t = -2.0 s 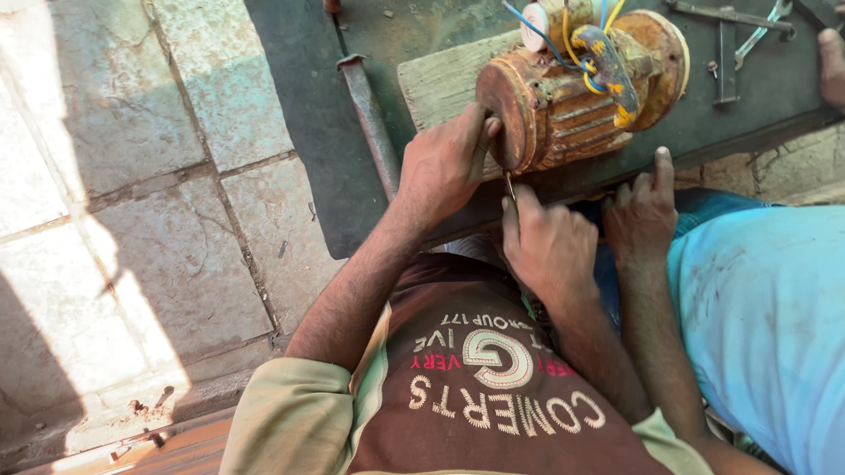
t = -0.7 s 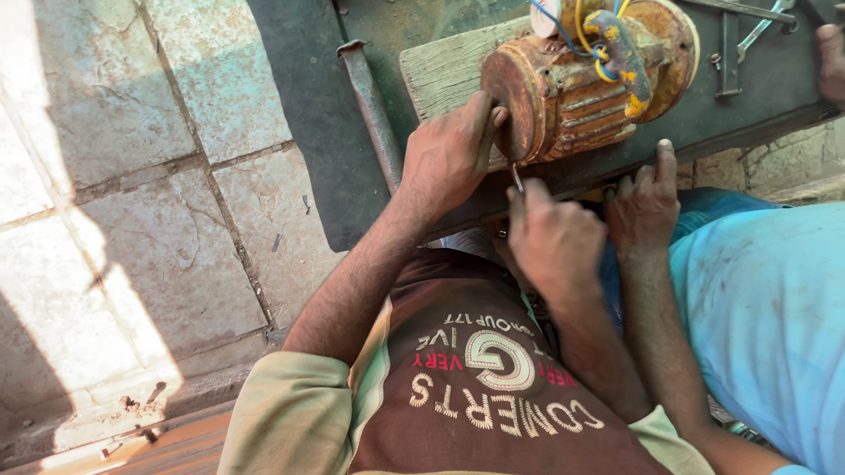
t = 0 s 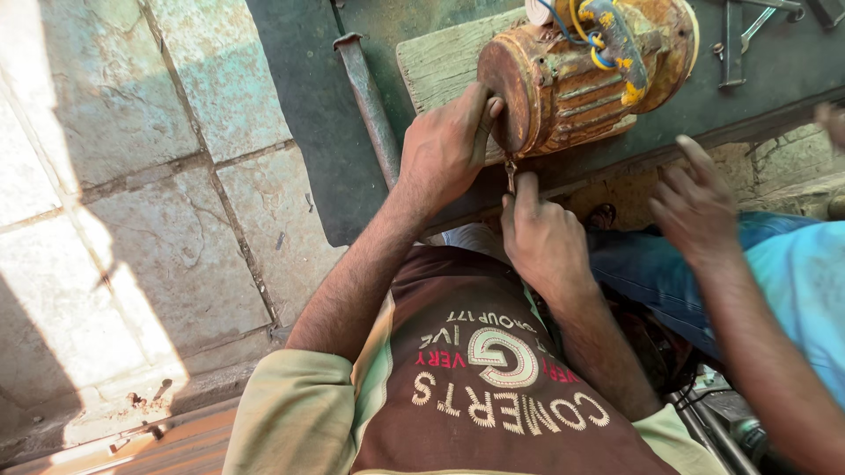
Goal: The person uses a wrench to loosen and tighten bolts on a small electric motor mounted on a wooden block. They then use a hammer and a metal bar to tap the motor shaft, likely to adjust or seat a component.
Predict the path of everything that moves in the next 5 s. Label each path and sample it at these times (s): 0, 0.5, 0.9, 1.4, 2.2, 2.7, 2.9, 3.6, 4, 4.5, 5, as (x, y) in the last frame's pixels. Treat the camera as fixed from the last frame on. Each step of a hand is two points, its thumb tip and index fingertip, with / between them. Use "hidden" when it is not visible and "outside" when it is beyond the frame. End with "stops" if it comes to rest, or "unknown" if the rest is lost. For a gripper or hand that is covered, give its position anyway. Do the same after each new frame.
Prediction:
small open-ended wrench: (511, 181) (507, 169) (517, 162) (511, 177) (519, 180) (616, 214) (629, 204) (649, 193) (646, 190) (615, 202) (607, 212)
left hand: (497, 106)/(484, 109) (496, 105)/(488, 105) (502, 106)/(487, 108) (496, 107)/(484, 107) (497, 108)/(485, 108) (497, 132)/(491, 138) (499, 146)/(491, 146) (463, 135)/(473, 141) (458, 145)/(461, 142) (484, 150)/(480, 156) (475, 148)/(473, 153)
right hand: (505, 202)/(522, 191) (496, 184)/(517, 170) (518, 178)/(541, 189) (501, 193)/(518, 188) (525, 192)/(548, 203) (617, 215)/(616, 210) (635, 208)/(634, 206) (658, 197)/(652, 195) (653, 193)/(650, 194) (623, 208)/(622, 207) (616, 218)/(611, 214)

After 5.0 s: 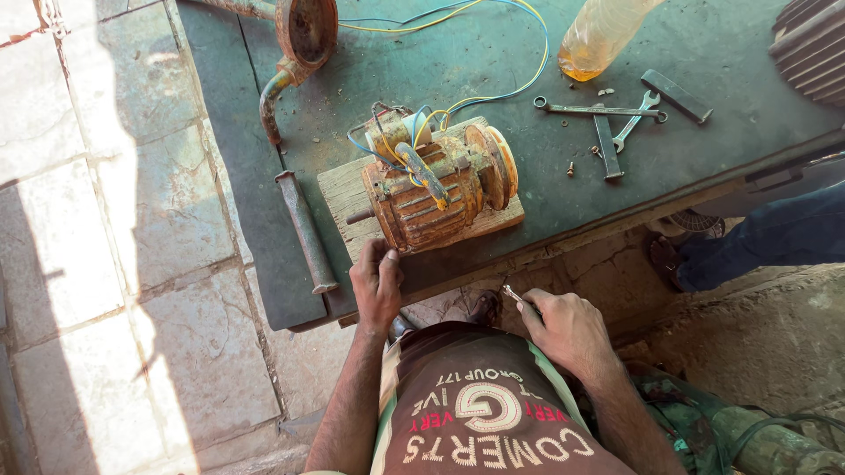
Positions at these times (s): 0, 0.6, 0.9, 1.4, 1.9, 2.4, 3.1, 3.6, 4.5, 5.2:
small open-ended wrench: (519, 301) (513, 303) (512, 306) (512, 310) (509, 309) (506, 308) (507, 304) (508, 303) (534, 269) (608, 183)
small rusty bolt: hidden hidden hidden hidden hidden hidden hidden hidden (516, 279) (591, 185)
left hand: (390, 251)/(394, 254) (391, 248)/(396, 250) (389, 246)/(394, 251) (391, 244)/(396, 249) (393, 244)/(398, 248) (388, 242)/(395, 245) (393, 241)/(396, 250) (374, 240)/(389, 251) (502, 281)/(500, 279) (508, 269)/(509, 278)
right hand: (521, 306)/(528, 302) (514, 309)/(522, 306) (515, 312)/(522, 309) (513, 314)/(520, 311) (509, 313)/(516, 309) (507, 314)/(517, 307) (508, 310)/(517, 308) (509, 310)/(518, 308) (519, 286)/(521, 284) (594, 188)/(598, 187)

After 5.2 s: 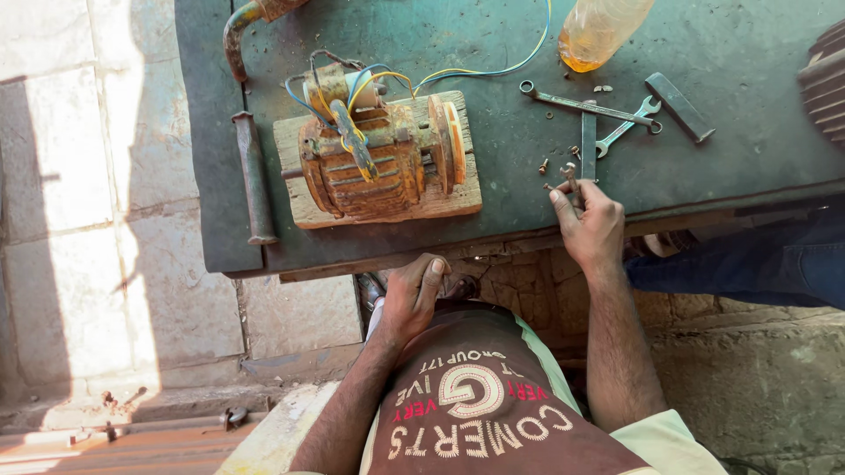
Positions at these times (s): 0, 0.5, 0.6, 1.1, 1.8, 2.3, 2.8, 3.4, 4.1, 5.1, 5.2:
small open-ended wrench: (574, 189) (567, 152) (568, 150) (568, 154) (602, 188) (546, 195) (346, 185) (319, 199) (284, 96) (287, 157) (288, 156)
small rusty bolt: (549, 187) (549, 166) (549, 166) (550, 166) (540, 164) (540, 164) hidden hidden hidden hidden hidden
left hand: (439, 260)/(444, 270) (440, 270)/(445, 281) (440, 272)/(445, 282) (439, 274)/(445, 286) (418, 272)/(426, 281) (313, 238)/(326, 243) (249, 199)/(262, 202) (256, 175)/(269, 176) (284, 190)/(270, 128) (306, 204)/(288, 127) (307, 204)/(289, 126)
right hand: (557, 191)/(564, 191) (555, 162)/(561, 160) (557, 159)/(561, 156) (559, 159)/(562, 157) (597, 191)/(596, 183) (549, 207)/(547, 201) (336, 176)/(363, 179) (313, 213)/(326, 202) (271, 84)/(296, 87) (269, 133)/(308, 149) (271, 137)/(307, 154)

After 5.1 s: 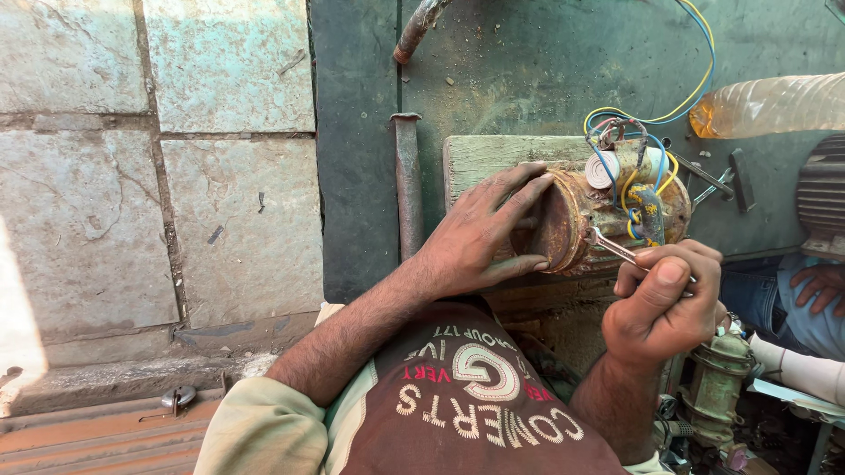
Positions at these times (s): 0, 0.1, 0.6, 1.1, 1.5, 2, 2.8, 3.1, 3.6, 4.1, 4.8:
small open-ended wrench: (638, 260) (632, 255) (635, 188) (638, 121) (561, 150) (554, 157) (542, 169) (538, 174) (533, 184) (532, 179) (526, 143)
left hand: (542, 265)/(547, 173) (542, 266)/(547, 171) (542, 275)/(544, 169) (524, 235)/(506, 146) (500, 220)/(503, 140) (495, 223)/(510, 153) (517, 243)/(528, 181) (515, 240)/(525, 187) (535, 249)/(530, 199) (507, 239)/(532, 202) (502, 226)/(515, 184)
right hand: (673, 252)/(653, 251) (656, 249)/(642, 252) (635, 154)/(638, 171) (648, 108)/(664, 105) (566, 139)/(576, 137) (556, 146)/(576, 143) (517, 140)/(536, 137) (500, 159)/(528, 147) (504, 172)/(530, 155) (494, 163)/(509, 164) (545, 135)/(528, 131)

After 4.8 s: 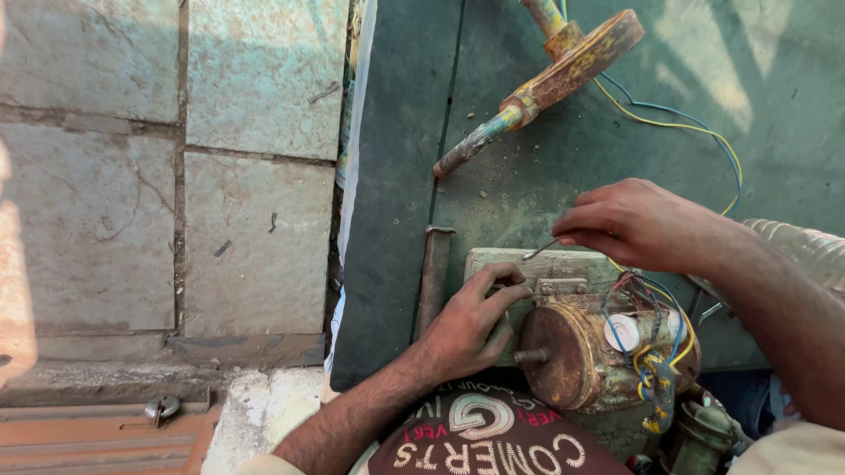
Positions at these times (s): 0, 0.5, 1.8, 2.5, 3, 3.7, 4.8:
small open-ended wrench: (548, 245) (571, 272) (555, 266) (548, 273) (550, 258) (544, 253) (638, 270)
left hand: (505, 322)/(528, 287) (506, 320)/(528, 279) (538, 353)/(539, 293) (539, 353)/(540, 292) (528, 344)/(540, 298) (510, 301)/(546, 285) (526, 268)/(511, 270)
right hand: (570, 245)/(553, 231) (614, 278)/(570, 264) (549, 282)/(556, 262) (544, 274)/(545, 263) (516, 230)/(522, 228) (492, 221)/(515, 222) (655, 264)/(664, 254)

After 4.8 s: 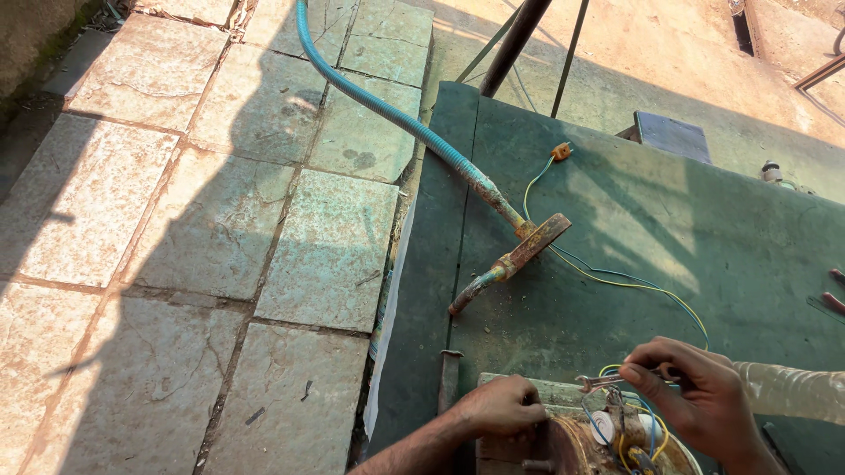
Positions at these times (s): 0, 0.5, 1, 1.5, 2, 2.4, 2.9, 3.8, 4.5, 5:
small open-ended wrench: (618, 380) (709, 461) outside outside outside outside outside (523, 373) (526, 383) (520, 378)
left hand: (544, 412)/(533, 420) (540, 398)/(538, 409) (550, 399)/(537, 401) (546, 403)/(540, 399) (549, 381)/(549, 375) outside outside (531, 390)/(528, 386) (538, 400)/(537, 396) (532, 398)/(532, 394)
right hand: (627, 372)/(633, 365) (731, 451)/(737, 447) outside outside outside outside outside (608, 393)/(634, 372) (599, 427)/(636, 385) (597, 426)/(634, 384)

